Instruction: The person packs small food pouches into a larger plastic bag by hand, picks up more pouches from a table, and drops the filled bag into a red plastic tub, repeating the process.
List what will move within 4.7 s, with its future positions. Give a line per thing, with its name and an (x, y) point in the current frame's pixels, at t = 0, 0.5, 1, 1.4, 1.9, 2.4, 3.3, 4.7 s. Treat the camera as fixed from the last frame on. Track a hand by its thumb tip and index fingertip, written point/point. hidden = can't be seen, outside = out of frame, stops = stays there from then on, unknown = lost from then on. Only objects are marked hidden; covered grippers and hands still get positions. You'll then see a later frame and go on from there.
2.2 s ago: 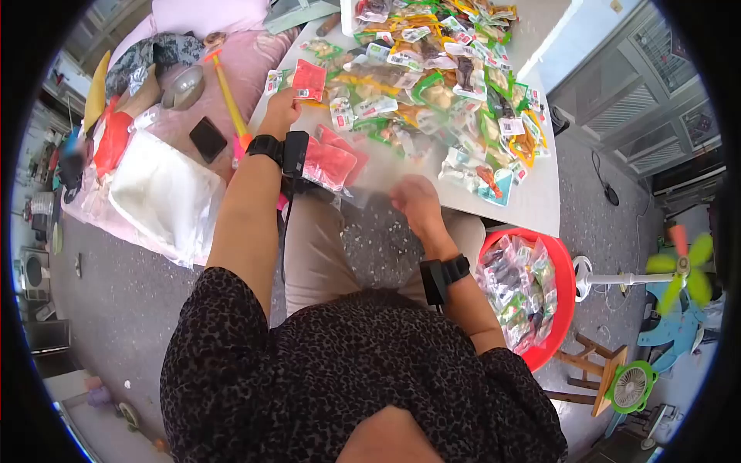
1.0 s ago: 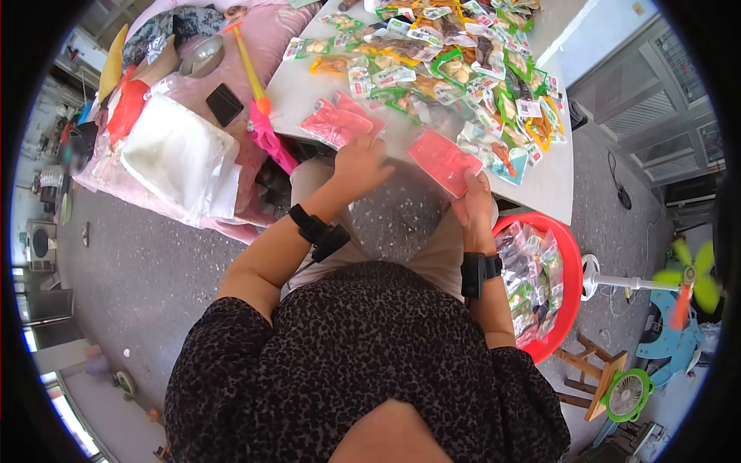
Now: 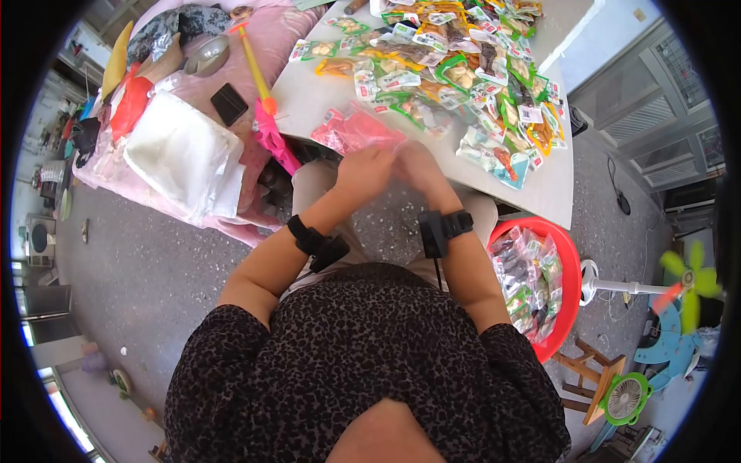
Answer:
red food pouch: (376, 131) (363, 119) (360, 114) (355, 189) (396, 243) (478, 269) (529, 349) hidden
clear zip bag with red pouches: (351, 131) (349, 127) (354, 123) (349, 189) (420, 253) (505, 278) (527, 349) hidden
left hand: (387, 166)/(383, 163) (383, 173)/(384, 157) (361, 154)/(368, 142) (339, 139)/(347, 139) (368, 208)/(380, 205) (374, 183)/(383, 184) (346, 176)/(351, 175) (298, 155)/(300, 155)
right hand: (393, 163)/(394, 163) (387, 152)/(383, 146) (434, 154)/(434, 148) (422, 154)/(444, 113) (420, 237)/(423, 231) (512, 270)/(511, 265) (541, 355)/(541, 358) (539, 326)/(537, 327)

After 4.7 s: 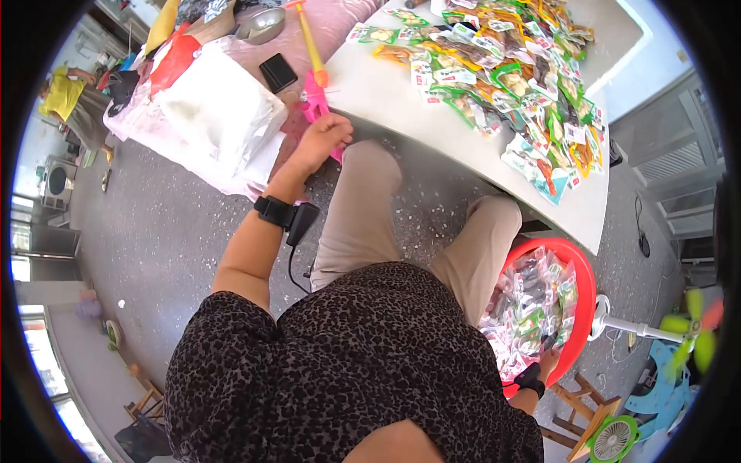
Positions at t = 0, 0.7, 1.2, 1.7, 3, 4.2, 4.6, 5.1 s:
clear zip bag: hidden (246, 129) (290, 106) (411, 172) (401, 169) (407, 162) (411, 117) (396, 109)
left hand: (348, 127)/(349, 128) (236, 123)/(233, 126) (291, 110)/(290, 111) (412, 177)/(406, 178) (416, 187)/(415, 188) (390, 150)/(389, 146) (410, 120)/(406, 119) (422, 129)/(417, 127)
right hand: (548, 350)/(546, 351) (529, 242)/(529, 240) (496, 209)/(497, 206) (431, 179)/(423, 179) (431, 179)/(424, 186) (435, 173)/(434, 175) (480, 129)/(477, 127) (483, 134)/(483, 129)

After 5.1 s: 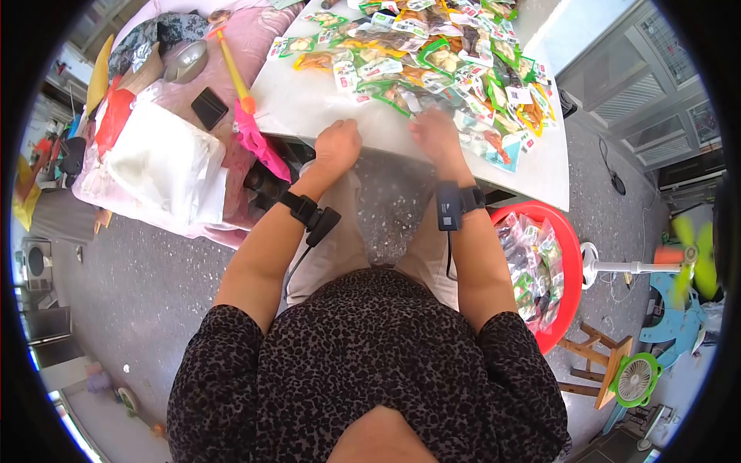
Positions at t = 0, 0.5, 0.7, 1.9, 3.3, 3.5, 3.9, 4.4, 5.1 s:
clear zip bag: (324, 119) (323, 118) (321, 117) (311, 132) (319, 116) stops
small green food pouch: (408, 102) (404, 102) (401, 119) (391, 144) (330, 109) stops
large green food pouch: (382, 68) (382, 68) (382, 68) (382, 68) (382, 68) (382, 68) (382, 68) (394, 91) (408, 112)
right hand: (420, 120)/(419, 115) (425, 130)/(425, 127) (425, 142)/(424, 140) (419, 132)/(413, 131) (357, 132)/(353, 124) (367, 117)/(366, 115) (378, 71)/(374, 74) (409, 110)/(408, 104) (432, 115)/(432, 108)

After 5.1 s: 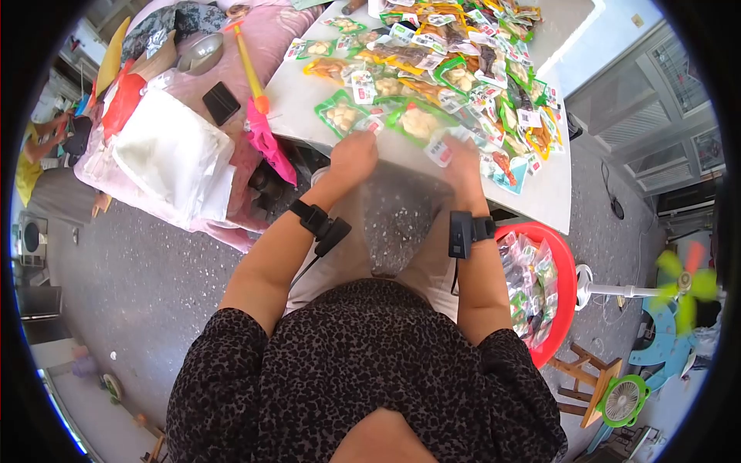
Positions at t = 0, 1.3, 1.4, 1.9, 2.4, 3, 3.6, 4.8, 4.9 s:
large green food pouch: (426, 130) (421, 139) stops
small green food pouch: (361, 82) (361, 82) (361, 82) (357, 79) (408, 89) (422, 141) (409, 131) (406, 146) (403, 142)
left hand: (371, 144)/(368, 144) (371, 145)/(368, 145) (371, 146)/(368, 146) (372, 152)/(370, 145) (369, 145)/(367, 144) (372, 143)/(370, 142) (373, 146)/(372, 145) (376, 131)/(375, 128) (381, 136)/(379, 133)
right hand: (446, 134)/(446, 126) (446, 132)/(458, 128) (418, 117)/(432, 111) (358, 93)/(371, 77) (429, 99)/(426, 91) (443, 152)/(442, 138) (436, 144)/(441, 130) (422, 151)/(420, 138) (414, 146)/(412, 134)

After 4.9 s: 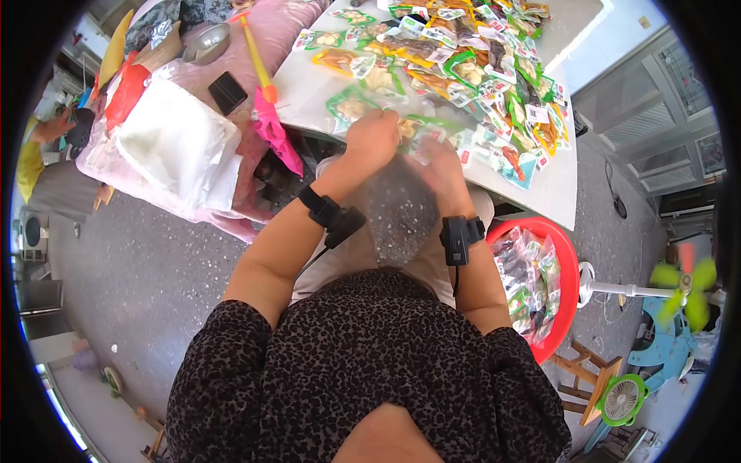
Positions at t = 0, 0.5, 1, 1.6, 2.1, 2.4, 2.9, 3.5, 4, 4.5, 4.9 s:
small green food pouch: (348, 106) (350, 104) (343, 102) (338, 95) (339, 92) (338, 93) (338, 96) (342, 103) (343, 105) stops
small green food pouch: (415, 133) (360, 119) (351, 119) (345, 111) (346, 109) (345, 110) (346, 113) (344, 120) (338, 124) (332, 124) (331, 126)
green-edged food pouch: (467, 71) (467, 71) (467, 71) (467, 71) (470, 72) (480, 67) (455, 118) (414, 155) (384, 130) (378, 128) (363, 139)
left hand: (393, 126)/(390, 123) (386, 128)/(381, 127) (374, 128)/(373, 127) (375, 128)/(373, 127) (374, 130)/(374, 128) (374, 130)/(372, 128) (381, 134)/(379, 132) (380, 136)/(378, 132) (390, 152)/(388, 148) (394, 160)/(389, 155) (391, 158)/(389, 155)
right hand: (426, 137)/(423, 126) (388, 126)/(386, 131) (401, 113)/(401, 114) (452, 95)/(451, 93) (501, 86)/(506, 94) (498, 80)/(499, 81) (487, 128)/(486, 127) (437, 165)/(435, 155) (412, 146)/(408, 133) (400, 155)/(399, 142) (397, 151)/(392, 146)

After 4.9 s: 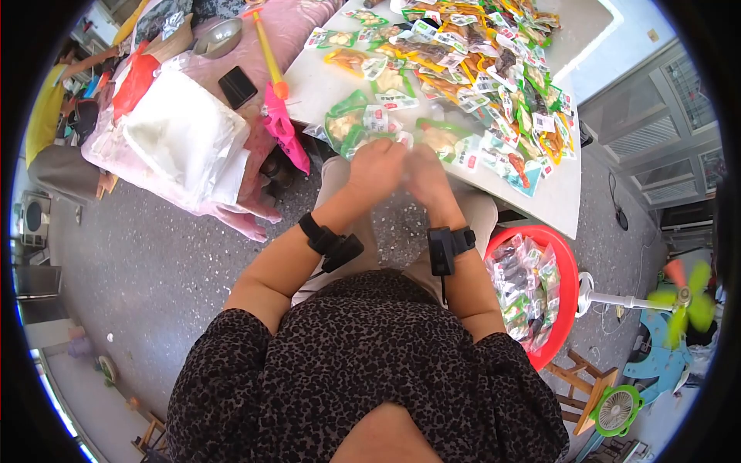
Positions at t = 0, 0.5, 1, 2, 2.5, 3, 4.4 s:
clear zip bag: (359, 127) (355, 127) (370, 115) (380, 164) (391, 166) (394, 198) (546, 308)
green-edged food pouch: (373, 139) (363, 136) (370, 114) (377, 166) (388, 175) (385, 210) hidden
left hand: (399, 159)/(398, 156) (397, 156)/(396, 154) (403, 147)/(406, 142) (365, 137)/(364, 138) (364, 171)/(368, 150) (376, 170)/(381, 169) (370, 175)/(371, 174)
right hand: (406, 153)/(401, 148) (389, 157)/(393, 156) (381, 135)/(380, 124) (418, 142)/(415, 139) (431, 148)/(431, 146) (425, 214)/(432, 175) (551, 318)/(549, 320)

